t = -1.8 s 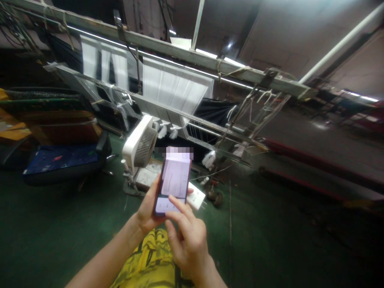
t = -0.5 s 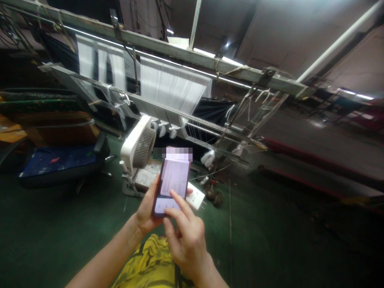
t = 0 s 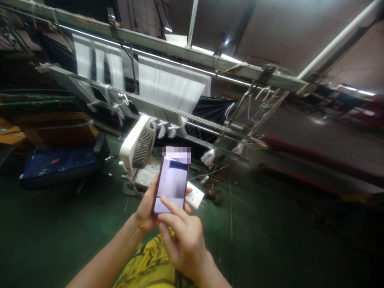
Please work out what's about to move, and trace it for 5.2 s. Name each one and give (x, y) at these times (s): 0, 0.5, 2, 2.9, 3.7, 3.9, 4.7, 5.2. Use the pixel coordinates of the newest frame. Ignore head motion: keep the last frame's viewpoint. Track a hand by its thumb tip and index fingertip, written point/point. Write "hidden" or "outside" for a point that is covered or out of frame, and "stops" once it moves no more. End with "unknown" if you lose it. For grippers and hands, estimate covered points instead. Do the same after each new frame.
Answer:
left hand: (161, 176)/(191, 188) (162, 175)/(188, 183) (163, 175)/(186, 179) stops
right hand: (164, 228)/(156, 220) (167, 224)/(160, 217) (172, 216)/(167, 208) (175, 219)/(169, 210) (181, 219)/(175, 211) (178, 219)/(172, 212) (176, 218)/(172, 208) (180, 217)/(175, 208)

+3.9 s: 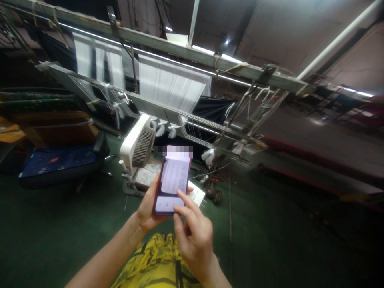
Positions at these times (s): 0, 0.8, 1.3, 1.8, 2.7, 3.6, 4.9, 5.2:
left hand: (164, 175)/(185, 175) (163, 176)/(184, 176) (164, 176)/(184, 178) (164, 175)/(185, 177) (163, 174)/(184, 175) (163, 173)/(184, 174) (162, 181)/(185, 183) (161, 180)/(184, 180)
right hand: (178, 217)/(173, 210) (177, 217)/(172, 206) (181, 215)/(176, 206) (180, 214)/(176, 206) (173, 212)/(169, 203) (175, 212)/(169, 203) (170, 228)/(166, 216) (180, 229)/(174, 220)

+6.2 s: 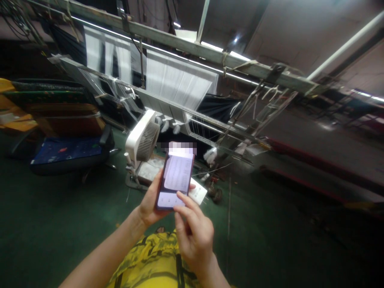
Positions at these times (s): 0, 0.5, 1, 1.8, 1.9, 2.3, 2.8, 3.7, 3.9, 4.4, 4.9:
left hand: (166, 170)/(187, 171) (166, 172)/(188, 175) (165, 173)/(186, 174) (164, 174)/(186, 175) (164, 174)/(186, 175) (165, 172)/(187, 175) (166, 170)/(186, 172) (165, 168)/(190, 175) (164, 167)/(193, 182) (166, 167)/(186, 168) (166, 169)/(186, 169)
right hand: (180, 218)/(174, 209) (181, 212)/(176, 203) (178, 219)/(172, 210) (175, 219)/(170, 210) (175, 217)/(170, 207) (172, 220)/(166, 209) (177, 215)/(171, 212) (165, 216)/(162, 211) (168, 217)/(164, 212) (176, 210)/(171, 206) (178, 208)/(174, 202)

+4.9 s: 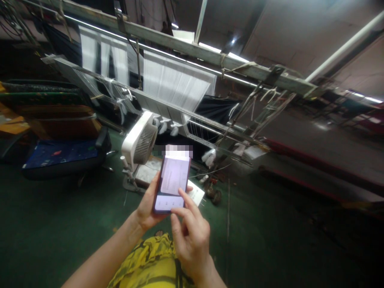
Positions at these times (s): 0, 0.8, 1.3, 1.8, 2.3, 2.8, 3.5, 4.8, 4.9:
smartphone with red case: (173, 180) (172, 178) (173, 176) (173, 177) (173, 175) (172, 175) (173, 175) (163, 168) (165, 166)
small flat white box: (195, 193) (193, 190) (194, 189) (194, 189) (193, 188) (193, 187) (193, 188) (186, 180) (188, 179)
left hand: (163, 174)/(184, 175) (163, 172)/(184, 173) (162, 171)/(187, 178) (163, 170)/(186, 173) (161, 169)/(187, 173) (161, 168)/(187, 172) (162, 170)/(186, 174) (149, 160)/(178, 163) (150, 158)/(180, 162)
right hand: (176, 217)/(171, 211) (173, 217)/(167, 210) (167, 222)/(162, 213) (174, 219)/(168, 215) (176, 220)/(171, 221) (178, 219)/(172, 219) (173, 216)/(167, 217) unknown

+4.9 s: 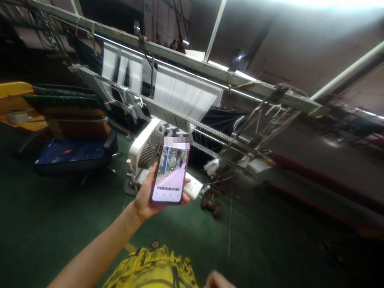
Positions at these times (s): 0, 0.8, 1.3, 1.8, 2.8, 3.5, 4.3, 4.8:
smartphone with red case: (171, 172) (182, 181) (182, 186) stops
small flat white box: (192, 186) (201, 197) (203, 202) stops
left hand: (158, 163)/(185, 169) (174, 175)/(191, 177) (173, 178)/(193, 183) stops
right hand: (200, 254)/(200, 260) (198, 210)/(197, 196) (189, 222)/(187, 209) (177, 222)/(175, 205) (179, 224)/(178, 207) (176, 227)/(175, 210) (185, 221)/(185, 208) (176, 225)/(174, 208)

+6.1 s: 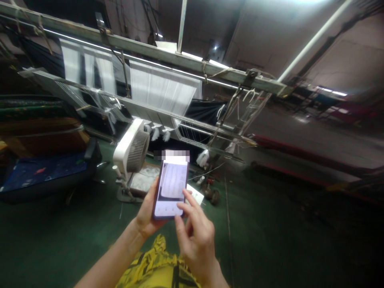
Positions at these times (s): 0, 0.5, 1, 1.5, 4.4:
smartphone with red case: (172, 185) (168, 184) (171, 181) (172, 173) hidden
small flat white box: (194, 196) (189, 195) (195, 193) (192, 181) (239, 180)
left hand: (162, 179)/(183, 179) (157, 178)/(183, 182) (161, 174)/(183, 172) (161, 169)/(182, 165) unknown
right hand: (179, 219)/(176, 208) (201, 226)/(198, 230) (189, 210)/(195, 193) (176, 195)/(172, 202) (239, 175)/(233, 176)

